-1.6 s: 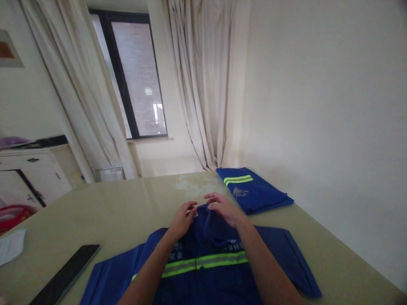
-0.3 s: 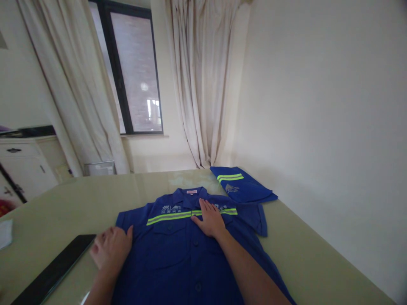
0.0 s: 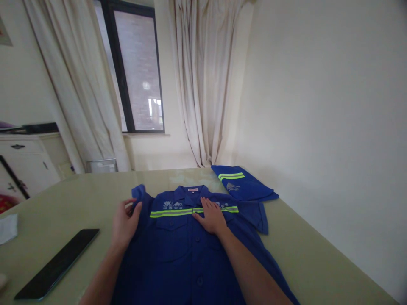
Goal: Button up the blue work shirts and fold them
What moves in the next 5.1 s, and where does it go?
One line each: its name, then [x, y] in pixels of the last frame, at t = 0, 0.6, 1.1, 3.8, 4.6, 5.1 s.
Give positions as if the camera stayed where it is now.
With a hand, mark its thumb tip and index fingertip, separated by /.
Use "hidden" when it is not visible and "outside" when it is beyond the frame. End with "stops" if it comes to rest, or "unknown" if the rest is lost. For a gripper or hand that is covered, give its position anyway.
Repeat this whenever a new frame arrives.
blue work shirt with reflective stripe: [197, 250] [197, 252] [201, 255] [182, 269] [185, 269] [187, 269]
left hand: [140, 203]/[138, 200] [172, 231]/[176, 217] [201, 246]/[203, 224] unknown
right hand: [194, 213]/[200, 198] [207, 200]/[207, 196] [254, 210]/[258, 210] outside unknown

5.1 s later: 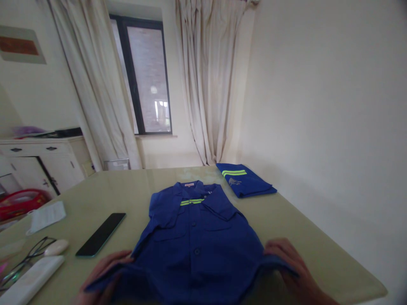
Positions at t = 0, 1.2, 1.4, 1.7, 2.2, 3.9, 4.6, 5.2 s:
blue work shirt with reflective stripe: [196, 246] [196, 239] [196, 238] [196, 234] [196, 233] [204, 220] [208, 227] [211, 223]
left hand: [125, 257]/[131, 243] [150, 219]/[150, 212] [149, 220]/[152, 209] [146, 210]/[146, 198] [145, 227]/[142, 224] [183, 251]/[200, 228] [191, 263]/[213, 244] [203, 262]/[223, 242]
right hand: [273, 264]/[261, 251] [228, 207]/[232, 201] [234, 209]/[234, 207] [237, 196]/[237, 194] [200, 242]/[202, 222] [213, 204]/[208, 203] [233, 200]/[233, 192] [209, 202]/[207, 194]

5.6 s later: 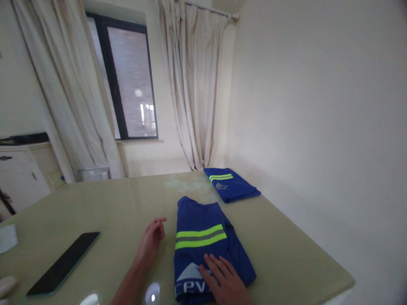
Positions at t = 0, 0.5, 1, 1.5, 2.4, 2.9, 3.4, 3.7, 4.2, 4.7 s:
blue work shirt with reflective stripe: [207, 246] [203, 273] [227, 232] [232, 155] [232, 182] [232, 182] [232, 182] [232, 182] [229, 171] [185, 222]
left hand: [163, 222]/[166, 222] [175, 230]/[176, 223] [171, 230]/[173, 229] [172, 231]/[175, 231] [175, 236]/[183, 225] [173, 237]/[177, 234] [179, 231]/[179, 235] [180, 241]/[182, 230] [187, 238]/[183, 219] [172, 227]/[171, 215]

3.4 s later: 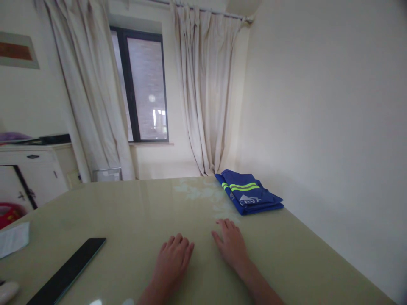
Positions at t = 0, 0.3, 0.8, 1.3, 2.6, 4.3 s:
blue work shirt with reflective stripe: [250, 191] [249, 189] [246, 177] [197, 235] [190, 236] [193, 248]
left hand: [189, 244]/[189, 248] [190, 255]/[192, 241] [199, 253]/[194, 229] [182, 239]/[181, 224] [163, 234]/[164, 228] [183, 246]/[187, 251]
right hand: [216, 230]/[216, 223] [240, 202]/[242, 197] [248, 176]/[244, 175] [210, 225]/[205, 226] [228, 229]/[229, 220] [231, 222]/[227, 219]

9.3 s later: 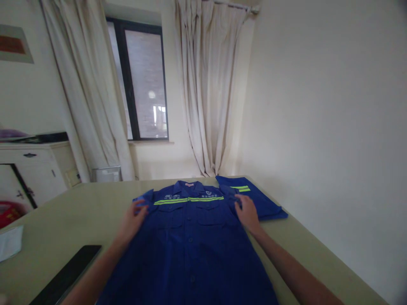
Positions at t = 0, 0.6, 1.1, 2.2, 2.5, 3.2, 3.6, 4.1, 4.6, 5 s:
blue work shirt with reflective stripe: [189, 241] [187, 226] [185, 230] [188, 228] [190, 227] [187, 228] [187, 228] [186, 229] [186, 225] [187, 229]
left hand: [143, 200]/[143, 201] [182, 232]/[184, 219] [186, 255]/[181, 266] [193, 242]/[194, 248] [193, 245]/[196, 243] [185, 232]/[186, 237] [186, 223]/[188, 227] [189, 228]/[187, 236] [188, 217]/[190, 220] [193, 230]/[189, 237]
right hand: [244, 201]/[243, 195] [196, 227]/[196, 215] [193, 288]/[190, 276] [195, 251]/[193, 254] [199, 247]/[196, 232] [201, 231]/[198, 228] [192, 229]/[190, 228] [192, 243]/[191, 240] [192, 221]/[189, 223] [199, 216]/[196, 214]

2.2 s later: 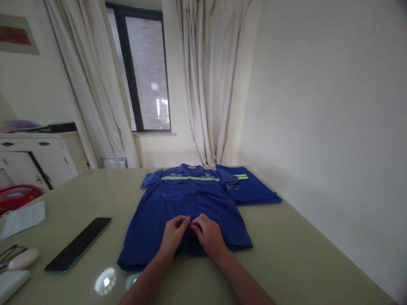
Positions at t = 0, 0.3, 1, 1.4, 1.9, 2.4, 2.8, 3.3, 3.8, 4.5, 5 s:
blue work shirt with reflective stripe: [188, 208] [189, 207] [187, 208] [187, 209] [187, 209] [186, 206] [187, 209] [191, 215] [189, 217] [186, 225] [188, 227]
left hand: [192, 219]/[192, 224] [191, 221]/[195, 221] [185, 212]/[186, 217] [187, 205]/[188, 209] [189, 209]/[187, 216] [188, 199]/[190, 202] [192, 210]/[189, 216] [191, 207]/[190, 210] [191, 202]/[191, 205] [183, 204]/[186, 208] [187, 200]/[186, 202]
right hand: [193, 226]/[192, 229] [197, 223]/[195, 212] [199, 210]/[196, 208] [191, 210]/[190, 209] [192, 221]/[190, 219] [191, 203]/[189, 205] [198, 199]/[195, 197] [194, 212]/[192, 209] [192, 206]/[192, 208] [192, 208]/[189, 201] [191, 204]/[190, 202]

